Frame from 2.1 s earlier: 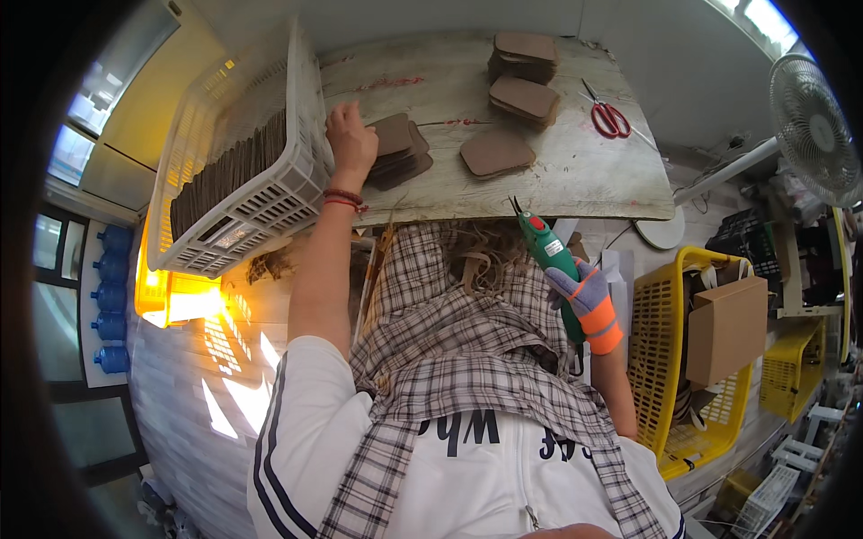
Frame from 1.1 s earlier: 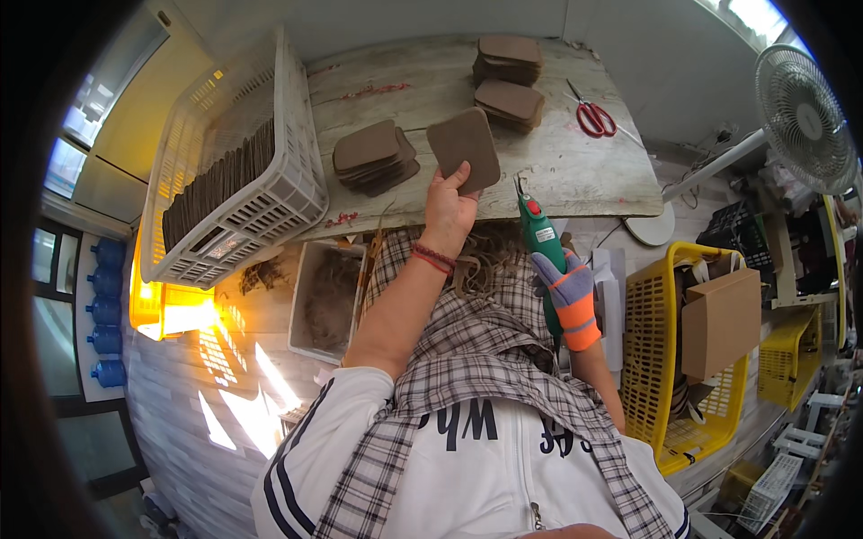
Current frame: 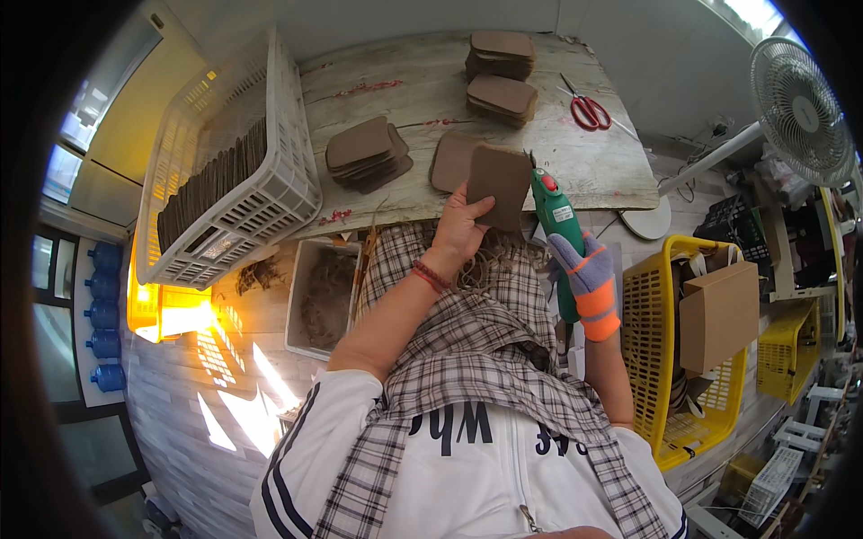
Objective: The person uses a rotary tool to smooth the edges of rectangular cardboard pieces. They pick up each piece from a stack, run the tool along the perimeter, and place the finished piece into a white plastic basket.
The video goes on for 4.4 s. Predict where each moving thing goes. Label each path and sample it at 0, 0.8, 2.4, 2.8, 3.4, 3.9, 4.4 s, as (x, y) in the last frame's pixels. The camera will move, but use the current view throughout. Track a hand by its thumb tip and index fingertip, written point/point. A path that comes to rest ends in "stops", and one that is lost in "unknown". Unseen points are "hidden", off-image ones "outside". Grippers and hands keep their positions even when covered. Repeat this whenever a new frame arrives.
green electric cutting tool: (556, 213) (533, 237) (515, 262) (508, 260) (530, 244) stops
brown cardboard piece: (498, 186) (473, 222) (440, 236) (449, 249) (367, 141) (357, 139) (357, 139)
left hand: (494, 198)/(493, 174) (460, 227)/(471, 205) (442, 222)/(440, 211) (454, 240)/(463, 212) (350, 133)/(346, 117) (454, 174)/(437, 162) (462, 175)/(443, 164)
right hand: (552, 239)/(555, 240) (531, 261)/(538, 257) (518, 287)/(524, 277) (511, 283)/(517, 274) (532, 268)/(534, 264) stops

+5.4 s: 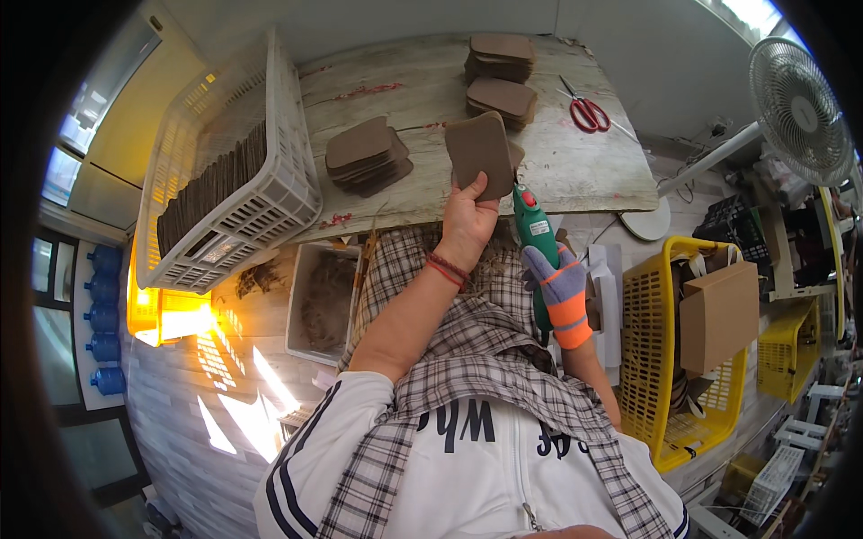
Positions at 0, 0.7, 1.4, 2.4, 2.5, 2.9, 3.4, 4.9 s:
green electric cutting tool: (535, 230) (557, 216) (538, 247) (525, 263) (524, 264) (516, 266) (525, 252) (536, 238)
brown cardboard piece: (479, 155) (497, 185) (474, 219) (452, 230) (452, 232) (456, 249) (425, 198) (353, 142)
left hand: (479, 171)/(473, 157) (491, 202)/(487, 178) (461, 225)/(469, 204) (444, 217)/(444, 207) (449, 218)/(449, 209) (457, 234)/(460, 225) (413, 179)/(418, 160) (469, 168)/(463, 157)
right hand: (527, 250)/(534, 247) (552, 243)/(557, 244) (534, 270)/(542, 264) (527, 287)/(532, 283) (525, 290)/(532, 284) (518, 291)/(524, 282) (524, 274)/(527, 272) (530, 259)/(536, 258)

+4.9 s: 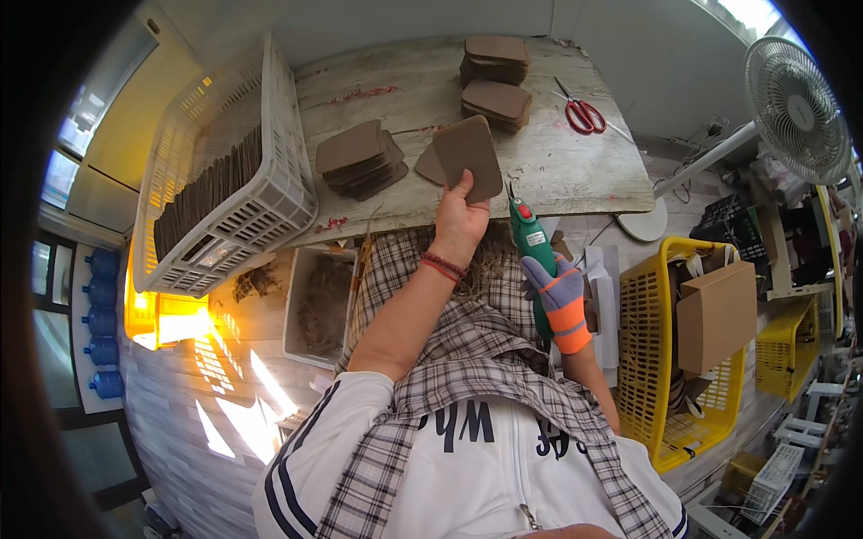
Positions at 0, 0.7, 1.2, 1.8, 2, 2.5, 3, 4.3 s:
green electric cutting tool: (531, 240) (549, 217) (552, 242) (534, 242) (534, 250) (523, 260) (514, 262) (536, 255)
brown cardboard piece: (468, 159) (505, 194) (482, 192) (471, 227) (456, 221) (447, 224) (455, 245) (349, 143)
brown cardboard piece: (430, 163) (430, 163) (430, 163) (430, 163) (430, 163) (430, 163) (430, 163) (461, 160)
left hand: (464, 171)/(459, 160) (502, 203)/(502, 189) (470, 198)/(471, 179) (462, 225)/(466, 210) (448, 214)/(445, 200) (444, 210)/(444, 201) (461, 234)/(463, 223) (455, 175)/(445, 145)
right hand: (525, 261)/(532, 260) (542, 239)/(546, 242) (548, 266)/(554, 260) (533, 265)/(538, 261) (533, 270)/(538, 268) (525, 283)/(530, 280) (515, 287)/(522, 278) (537, 277)/(541, 278)

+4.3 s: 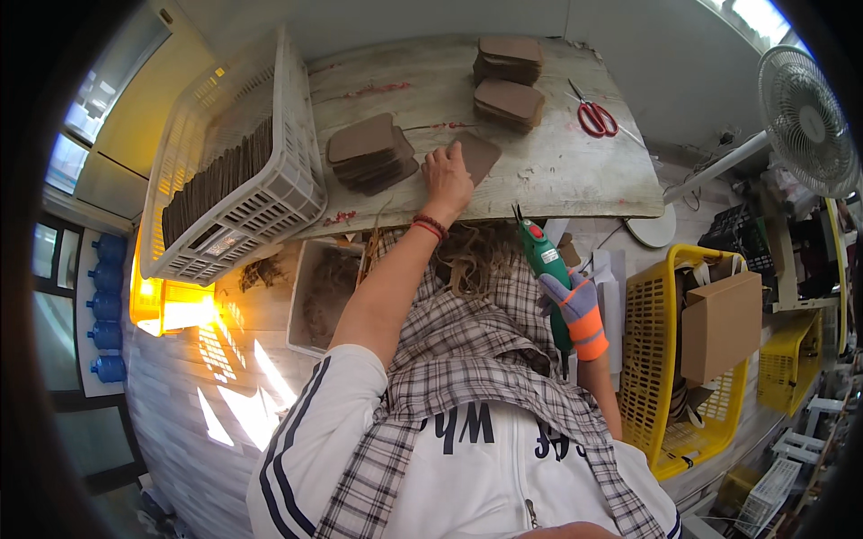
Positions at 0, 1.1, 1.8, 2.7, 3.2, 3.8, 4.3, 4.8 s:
green electric cutting tool: (543, 256) (546, 234) (561, 223) (541, 252) (530, 264) (520, 266) (524, 254) (549, 224)
brown cardboard piece: (471, 158) (496, 163) (502, 191) (473, 232) (450, 224) (462, 250) (414, 207) (368, 140)
left hand: (464, 173)/(456, 143) (493, 176)/(490, 164) (493, 203)/(491, 184) (458, 228)/(465, 209) (447, 212)/(446, 201) (467, 240)/(469, 228) (404, 193)/(404, 169) (359, 145)/(355, 113)
right hand: (543, 278)/(547, 279) (538, 254)/(542, 254) (558, 247)/(562, 248) (538, 274)/(544, 271) (532, 287)/(535, 283) (520, 290)/(527, 282) (525, 276)/(531, 270) (548, 244)/(554, 242)

